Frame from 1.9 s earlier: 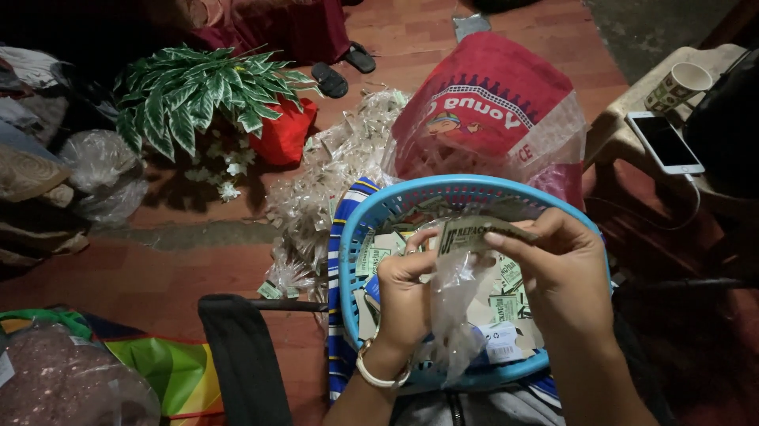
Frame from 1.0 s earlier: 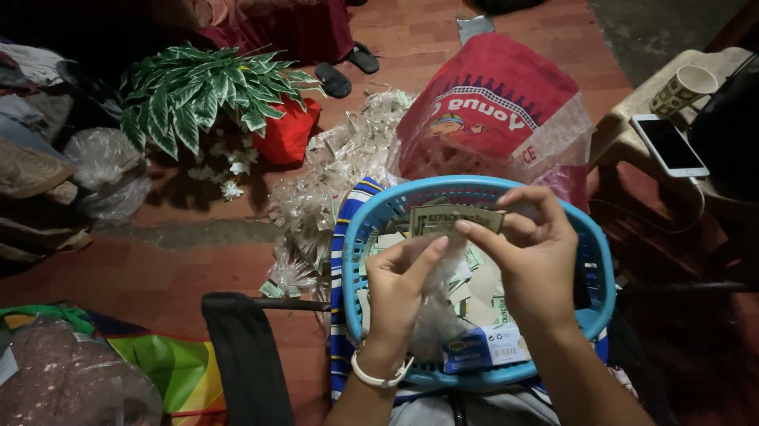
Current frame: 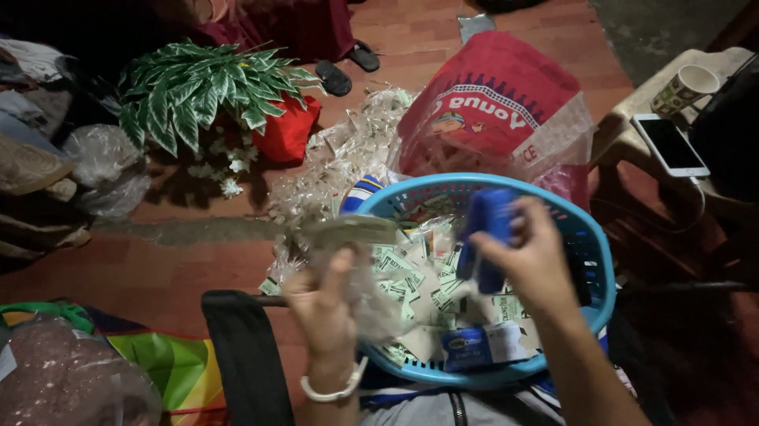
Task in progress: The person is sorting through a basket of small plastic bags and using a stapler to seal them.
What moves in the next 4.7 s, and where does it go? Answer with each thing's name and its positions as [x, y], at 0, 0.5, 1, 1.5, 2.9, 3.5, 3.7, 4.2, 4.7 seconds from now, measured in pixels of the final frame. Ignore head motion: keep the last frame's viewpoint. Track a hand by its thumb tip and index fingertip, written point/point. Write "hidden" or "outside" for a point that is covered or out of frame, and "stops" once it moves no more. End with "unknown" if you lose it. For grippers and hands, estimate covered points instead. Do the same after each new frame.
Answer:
blue stapler: [487, 237] [555, 250] [552, 249] [551, 245] [491, 306] stops
bundle of clear sachets with green header label: [361, 272] [485, 284] [485, 284] [480, 290] [403, 265] [356, 241] stops
small stack of clear plastic sachets: hidden hidden hidden hidden [454, 235] [466, 225] [529, 220] [463, 253] [478, 254]
left hand: [346, 255]/[350, 259] [482, 294]/[476, 273] [491, 269]/[492, 266] [467, 292]/[474, 273] [403, 234]/[365, 194] [450, 258]/[450, 249] [400, 241]/[397, 234] [472, 278]/[466, 252] [474, 290]/[489, 314]
right hand: [476, 238]/[499, 216] [594, 214]/[540, 228] [590, 221]/[530, 234] [585, 210]/[530, 230] [467, 231]/[460, 226] [483, 248]/[474, 240] [544, 177]/[535, 179] [452, 251]/[451, 254] [514, 148]/[514, 142]

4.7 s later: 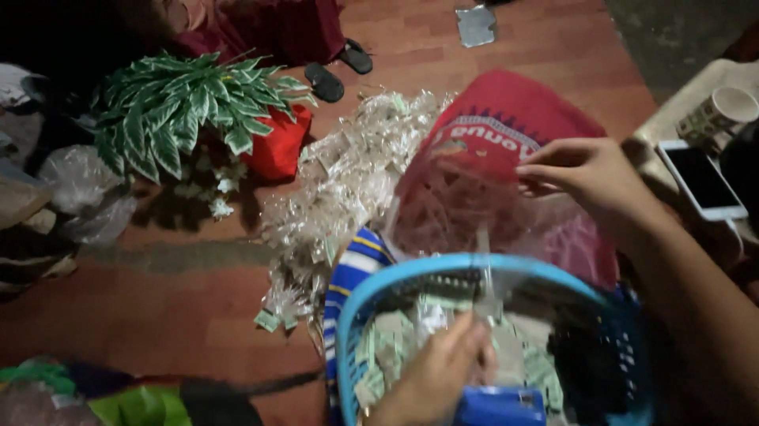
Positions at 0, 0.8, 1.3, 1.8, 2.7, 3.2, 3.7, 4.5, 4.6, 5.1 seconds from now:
small stack of clear plastic sachets: [484, 290] [435, 344] [451, 359] [355, 320] [314, 271] [396, 276] [462, 283] [389, 305] [389, 300] [408, 295]
loose handful of clear plastic sachets: hidden hidden [501, 208] [582, 153] [469, 273] [435, 277] stops
left hand: [482, 330]/[498, 353] [462, 336]/[480, 333] [457, 351]/[484, 352] [389, 299]/[406, 281] [345, 284]/[360, 274] [412, 261]/[421, 242] [470, 284]/[461, 262] [396, 271]/[407, 277] [393, 269]/[404, 254] [417, 268]/[428, 278]
right hand: [517, 180]/[516, 173] [489, 191]/[484, 195] [515, 194]/[518, 196] [601, 146]/[591, 169] [501, 280]/[486, 236] [559, 245]/[556, 220] [486, 305]/[476, 290] [448, 287]/[447, 279] [455, 277]/[451, 273] [425, 329]/[420, 322]

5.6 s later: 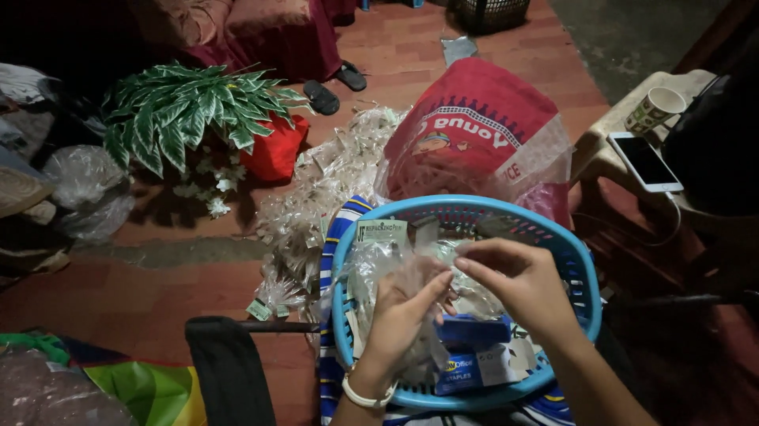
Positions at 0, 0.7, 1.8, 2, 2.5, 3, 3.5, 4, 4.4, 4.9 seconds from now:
small stack of clear plastic sachets: [425, 290] [368, 281] [447, 296] [450, 297] [451, 297] [459, 310] [466, 314] [459, 323] [462, 327] [390, 312]
left hand: [447, 274]/[451, 268] [386, 259]/[388, 250] [455, 276]/[464, 262] [459, 276]/[468, 259] [454, 272]/[468, 269] [443, 274]/[460, 262] [463, 280]/[476, 271] [461, 276]/[470, 284] [474, 296]/[474, 262] [396, 271]/[402, 260]
right hand: [458, 265]/[457, 253] [434, 287]/[429, 282] [461, 267]/[469, 270] [463, 262]/[470, 268] [462, 256]/[475, 245] [489, 264]/[499, 248] [465, 265]/[469, 257] [471, 321]/[478, 308] [450, 272]/[456, 262] [403, 237]/[402, 226]

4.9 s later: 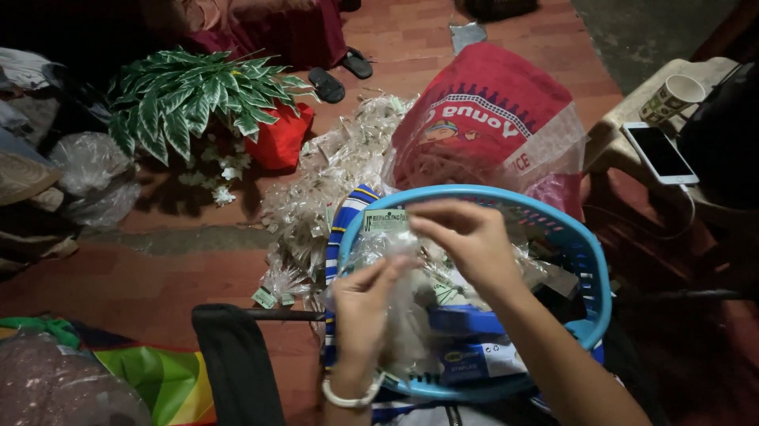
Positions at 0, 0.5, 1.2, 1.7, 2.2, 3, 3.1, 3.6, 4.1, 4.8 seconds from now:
blue stapler: [467, 322] [467, 322] [467, 322] [467, 322] [467, 322] [467, 322] [467, 322] [461, 313] [532, 230] [510, 260]
bundle of clear sachets with green header label: [385, 254] [390, 264] [478, 260] [496, 332] [420, 286] [431, 286] [432, 288] [344, 285] [425, 296] [451, 305]
small stack of clear plastic sachets: [397, 302] [343, 285] [346, 250] [384, 223] hidden hidden hidden hidden hidden hidden
left hand: [404, 261]/[410, 250] [337, 254]/[346, 252] [346, 217]/[357, 214] [388, 203]/[393, 192] [416, 246]/[407, 262] [435, 250]/[438, 232] [433, 250]/[435, 231] [337, 269]/[314, 252] [421, 285]/[427, 265] [457, 281]/[463, 288]
right hand: [412, 227]/[411, 216] [416, 216]/[419, 210] [496, 219]/[485, 203] [517, 291]/[527, 276] [446, 230]/[471, 222] [443, 239]/[471, 213] [442, 240]/[465, 212] [450, 332]/[457, 302] [538, 212]/[517, 196] [542, 234]/[496, 239]

